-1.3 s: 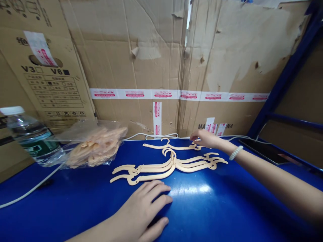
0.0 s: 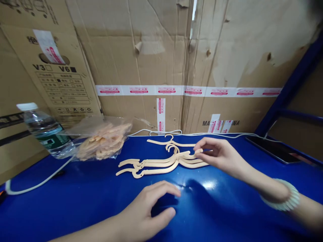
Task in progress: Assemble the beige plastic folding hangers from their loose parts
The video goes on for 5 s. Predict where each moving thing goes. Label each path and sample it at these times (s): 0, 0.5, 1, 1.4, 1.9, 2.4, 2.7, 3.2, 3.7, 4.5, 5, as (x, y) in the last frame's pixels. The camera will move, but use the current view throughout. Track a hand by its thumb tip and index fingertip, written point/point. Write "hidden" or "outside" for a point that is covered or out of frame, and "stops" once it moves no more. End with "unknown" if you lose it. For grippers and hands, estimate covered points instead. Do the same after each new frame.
beige folding hanger: (172, 143) (172, 143) (174, 135) (186, 149) (191, 156) (182, 164) (184, 159) (187, 157) (183, 158) (180, 150) (179, 170)
beige hanger end piece: (197, 153) (153, 176) (130, 159) (131, 157) (135, 156) (131, 160) (134, 161) (135, 161) (129, 160) (131, 170) (128, 185)
left hand: (172, 211)/(182, 197) (161, 168)/(157, 176) (147, 156)/(143, 162) (146, 155)/(142, 160) (149, 158)/(146, 164) (149, 163)/(141, 168) (150, 164)/(143, 167) (146, 166)/(145, 168) (148, 163)/(138, 166) (164, 205)/(175, 205) (163, 209)/(172, 197)
right hand: (194, 154)/(195, 154) (181, 149)/(180, 148) (194, 142)/(195, 142) (206, 158)/(202, 158) (209, 159)/(205, 157) (205, 164)/(202, 164) (207, 162)/(203, 161) (208, 160)/(204, 160) (205, 165)/(200, 164) (204, 163)/(203, 163) (208, 172)/(207, 176)

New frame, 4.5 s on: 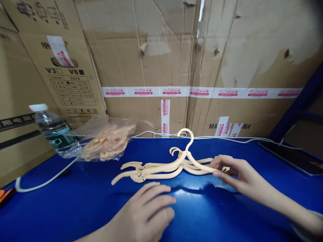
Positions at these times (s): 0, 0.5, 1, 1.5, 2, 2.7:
beige folding hanger: (185, 155) (184, 175) (183, 168) (180, 160) (178, 155) (178, 156)
beige hanger end piece: (132, 175) (128, 191) (139, 178) (139, 162) (139, 157) (138, 157)
beige folding hanger: (182, 167) (182, 167) (182, 164) (180, 157) (178, 152) (177, 153)
beige folding hanger: (181, 163) (181, 163) (181, 163) (179, 153) (178, 149) (177, 150)
left hand: (166, 217)/(179, 218) (165, 221)/(176, 207) (166, 212)/(169, 195) (164, 200)/(166, 180) (164, 194)/(165, 177) (163, 193)/(161, 179)
right hand: (211, 171)/(210, 171) (216, 181)/(215, 185) (210, 171)/(208, 177) (212, 168)/(204, 169) (211, 169)/(200, 162) (209, 170)/(200, 162)

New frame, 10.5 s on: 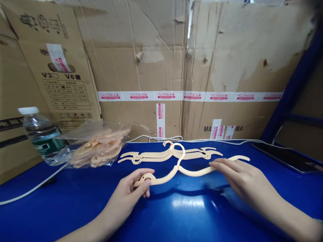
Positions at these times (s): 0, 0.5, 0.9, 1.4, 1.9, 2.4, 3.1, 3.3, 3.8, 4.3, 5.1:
beige folding hanger: (178, 167) (174, 158) (184, 208) (179, 203) (179, 199) (180, 202) (184, 202) (181, 201) (179, 197) stops
beige hanger end piece: (145, 179) (145, 176) (153, 180) (165, 181) (171, 175) (174, 178) (177, 182) (175, 182) (174, 179) stops
left hand: (153, 178)/(154, 174) (152, 175)/(153, 169) (157, 177)/(151, 165) (165, 190)/(160, 190) (172, 207)/(172, 178) (162, 211)/(169, 200) (166, 213)/(178, 195) (166, 216)/(179, 198) (164, 212)/(177, 194) (162, 206)/(173, 191) (161, 207)/(174, 192)
right hand: (226, 169)/(211, 166) (214, 172)/(206, 160) (209, 170)/(203, 166) (198, 209)/(184, 197) (203, 222)/(185, 192) (198, 225)/(181, 193) (198, 213)/(184, 193) (198, 215)/(184, 202) (199, 220)/(183, 197) (200, 213)/(185, 192) (199, 211)/(185, 192)

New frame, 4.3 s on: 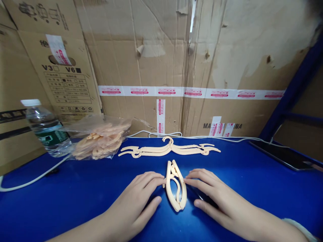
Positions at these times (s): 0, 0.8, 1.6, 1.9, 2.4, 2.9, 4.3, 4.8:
beige folding hanger: (171, 149) (171, 149) (171, 149) (171, 149) (171, 149) (172, 149) (191, 136) (178, 152)
left hand: (159, 195)/(171, 182) (159, 196)/(172, 183) (158, 198)/(172, 181) (158, 198)/(171, 181) (156, 192)/(168, 177) (154, 186)/(161, 169) (152, 172)/(149, 159) (154, 177)/(151, 154)
right hand: (195, 202)/(182, 183) (195, 200)/(182, 183) (194, 204)/(179, 186) (194, 205)/(179, 185) (207, 163)/(199, 158) (201, 165)/(196, 151) (214, 153)/(213, 150) (210, 164)/(205, 162)

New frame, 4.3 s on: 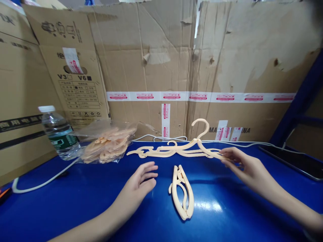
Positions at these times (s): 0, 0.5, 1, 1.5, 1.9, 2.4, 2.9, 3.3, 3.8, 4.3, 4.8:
beige folding hanger: (197, 141) (184, 157) (181, 161) (187, 180) (179, 158) (188, 210) (184, 208) (188, 198) (187, 191) (190, 195) (207, 192)
left hand: (158, 177)/(155, 164) (160, 183)/(156, 159) (160, 175)/(163, 169) (159, 174)/(160, 170) (157, 171)/(154, 163) (165, 179)/(161, 171) (169, 188)/(165, 177) (179, 214)/(183, 195) (177, 210)/(180, 182) (176, 238)/(182, 186) outside/(196, 211)
right hand: (222, 159)/(220, 156) (218, 171)/(213, 169) (236, 172)/(216, 166) (236, 171)/(218, 164) (224, 171)/(216, 160) (209, 180)/(206, 164) (206, 221)/(191, 200) (208, 217)/(191, 190) (210, 214)/(194, 186) (211, 211)/(193, 186) (208, 191)/(198, 180)

